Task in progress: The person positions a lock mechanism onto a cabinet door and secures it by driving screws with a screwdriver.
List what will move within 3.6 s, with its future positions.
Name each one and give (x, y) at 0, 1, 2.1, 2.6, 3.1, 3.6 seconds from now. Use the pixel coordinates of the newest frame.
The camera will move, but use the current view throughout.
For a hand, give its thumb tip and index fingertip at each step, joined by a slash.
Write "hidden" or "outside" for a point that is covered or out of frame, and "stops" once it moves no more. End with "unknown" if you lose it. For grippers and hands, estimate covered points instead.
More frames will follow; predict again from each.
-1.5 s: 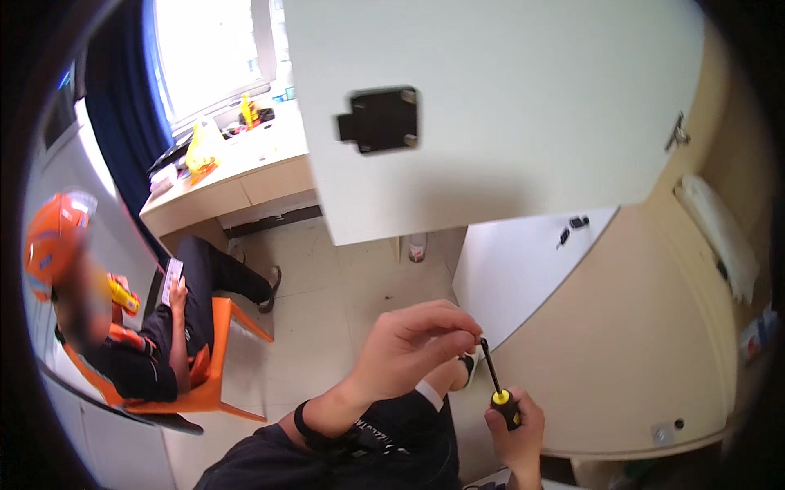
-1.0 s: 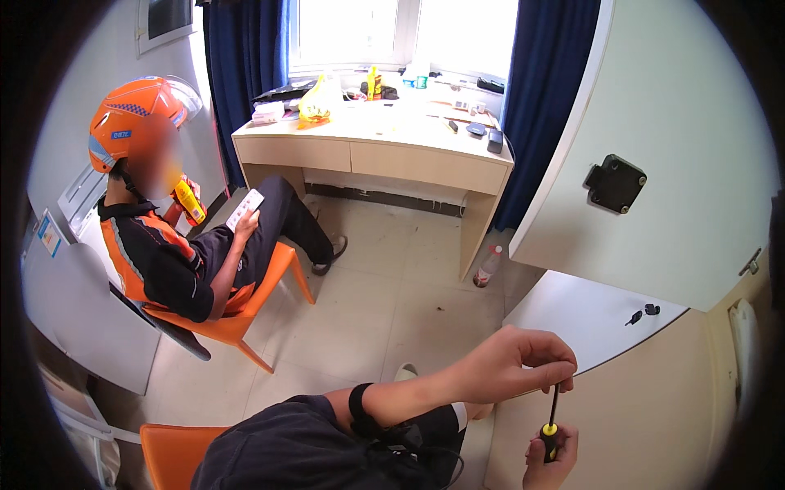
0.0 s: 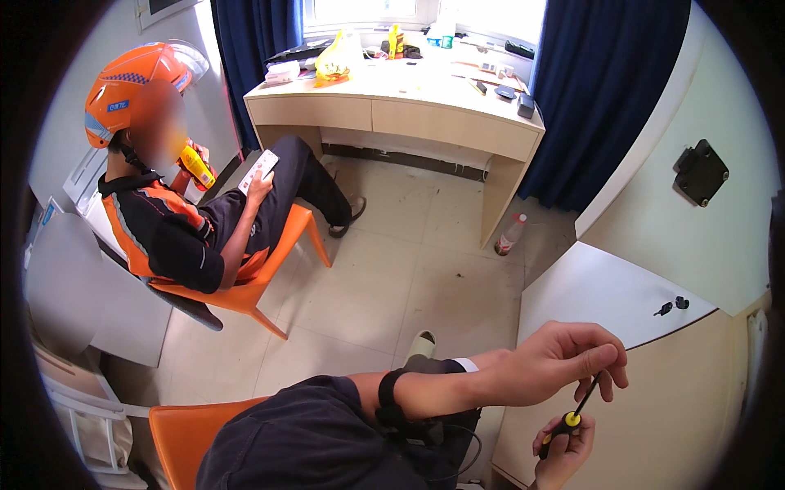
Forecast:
black and yellow screwdriver: (570, 421) (633, 409) (694, 391) (705, 405) (697, 470) (702, 467)
white cabinet door with black lock: (699, 184) (699, 184) (699, 184) (738, 159) (753, 187) (756, 192)
small silver screw: hidden (643, 262) (665, 194) (668, 213) (681, 274) (678, 286)
left hand: (610, 351)/(620, 364) (637, 269)/(664, 294) (622, 230)/(660, 245) (661, 218)/(659, 176) (677, 287)/(686, 224) (677, 303)/(684, 232)
right hand: (564, 426)/(565, 417) (620, 459)/(651, 448) unknown

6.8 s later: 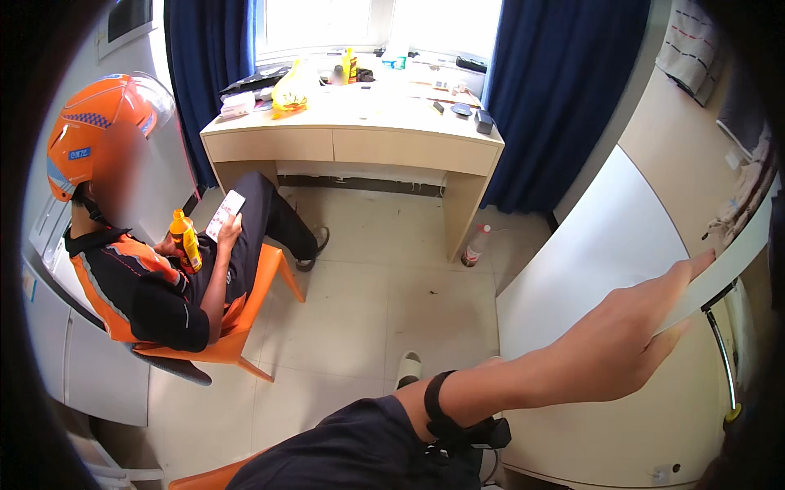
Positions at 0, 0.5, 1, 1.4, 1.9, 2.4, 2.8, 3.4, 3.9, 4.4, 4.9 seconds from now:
black and yellow screwdriver: hidden hidden (714, 427) (711, 433) (740, 403) hidden hidden (737, 321) (741, 327) (648, 423) (611, 416)
white cabinet door with black lock: (730, 267) (730, 258) (747, 216) (748, 221) (731, 263) (748, 222) (722, 196) (713, 185) (696, 175) (713, 178) (713, 178)
small silver screw: hidden hidden (690, 306) (689, 310) (671, 275) (647, 238) (624, 209) stops
left hand: (678, 330)/(695, 250) (678, 331)/(693, 258) (678, 325)/(676, 267) (677, 329)/(679, 269) (676, 325)/(695, 250) (681, 319)/(690, 247) (633, 250)/(620, 193) (606, 226)/(577, 164) (599, 222)/(573, 161) (607, 427)/(628, 407) (582, 424)/(600, 416)

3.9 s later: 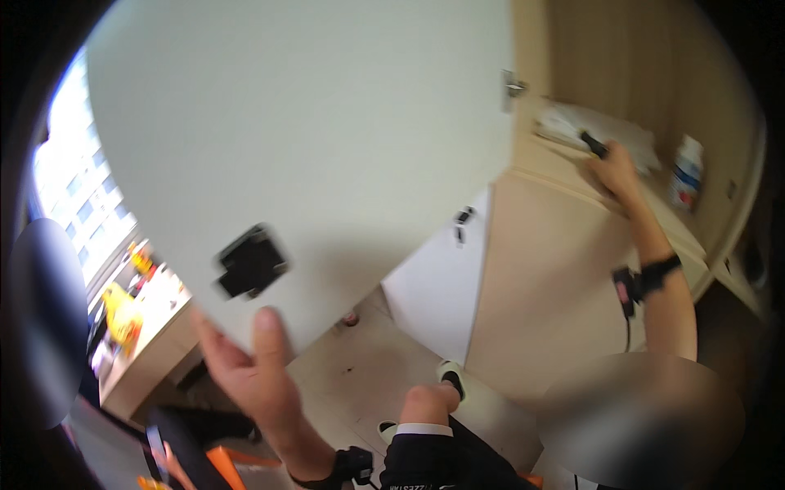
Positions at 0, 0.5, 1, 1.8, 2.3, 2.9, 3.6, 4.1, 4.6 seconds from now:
black and yellow screwdriver: (589, 141) (555, 355) (520, 369) (471, 413) (469, 418) (492, 398) (510, 320) (494, 301) (463, 327)
small silver screw: hidden hidden hidden (428, 386) (420, 397) (370, 366) (263, 278) (232, 264) (242, 255)
left hand: (254, 318)/(207, 286) (492, 418)/(489, 392) (481, 418)/(488, 401) (410, 383)/(418, 381) (408, 387)/(411, 386) (414, 391)/(421, 383) (263, 298)/(295, 266) (231, 282)/(270, 238) (252, 344)/(182, 309)
right hand: (589, 160)/(598, 154) (506, 396)/(520, 371) (485, 402)/(492, 393) (466, 432)/(469, 421) (465, 435)/(465, 421) (483, 426)/(487, 411) (562, 382)/(611, 315) (571, 398)/(660, 313) (570, 393)/(631, 472)

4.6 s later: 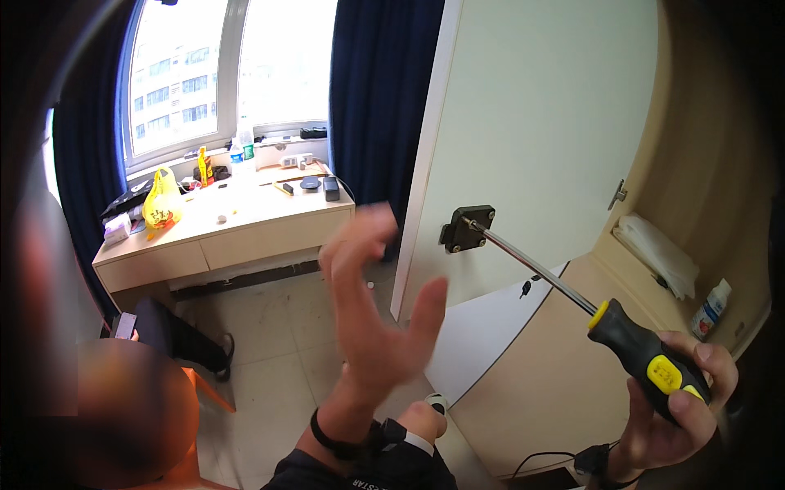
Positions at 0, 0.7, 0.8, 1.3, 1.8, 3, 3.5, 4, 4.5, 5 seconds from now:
black and yellow screwdriver: (604, 318) (681, 385) (673, 386) (680, 408) (684, 399) (698, 396) (694, 388) (696, 381) (698, 392) (679, 391)
white cabinet door with black lock: (540, 135) (581, 140) (581, 155) (606, 173) (611, 186) (615, 195) (613, 192) (614, 200) (610, 205) (604, 202)
small silver screw: (467, 220) (551, 282) (558, 291) (583, 319) (589, 326) (598, 328) (585, 321) (587, 321) (591, 323) (575, 317)
left hand: (447, 287)/(404, 230) (513, 326)/(503, 272) (518, 337)/(509, 280) (530, 357)/(524, 291) (537, 361)/(533, 291) (542, 364)/(533, 292) (537, 365)/(526, 292) (541, 365)/(532, 296) (539, 366)/(531, 296) (531, 363)/(520, 296)

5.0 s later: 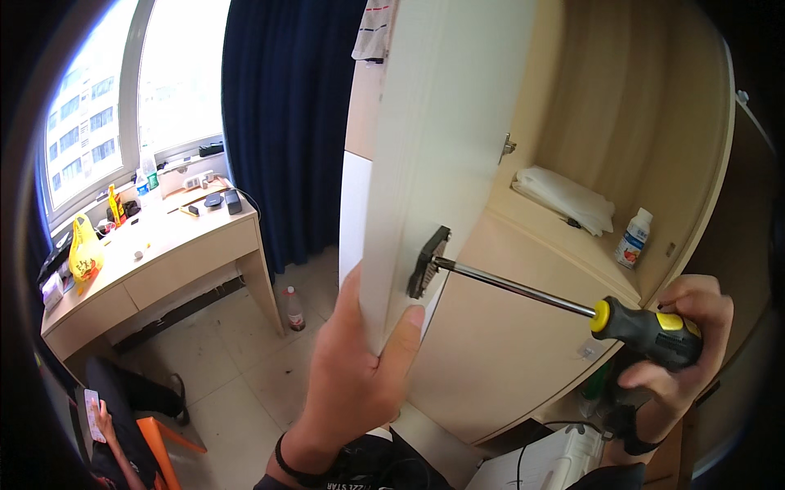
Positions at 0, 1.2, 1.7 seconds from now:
black and yellow screwdriver: (604, 316) (598, 322) (622, 310)
white cabinet door with black lock: (442, 141) (451, 138) (453, 153)
small silver screw: (433, 260) (446, 259) (454, 266)
left hand: (414, 317)/(384, 254) (419, 321)/(395, 247) (430, 323)/(401, 257)
right hand: (636, 370)/(682, 303) (614, 349)/(623, 327) (616, 335)/(657, 285)

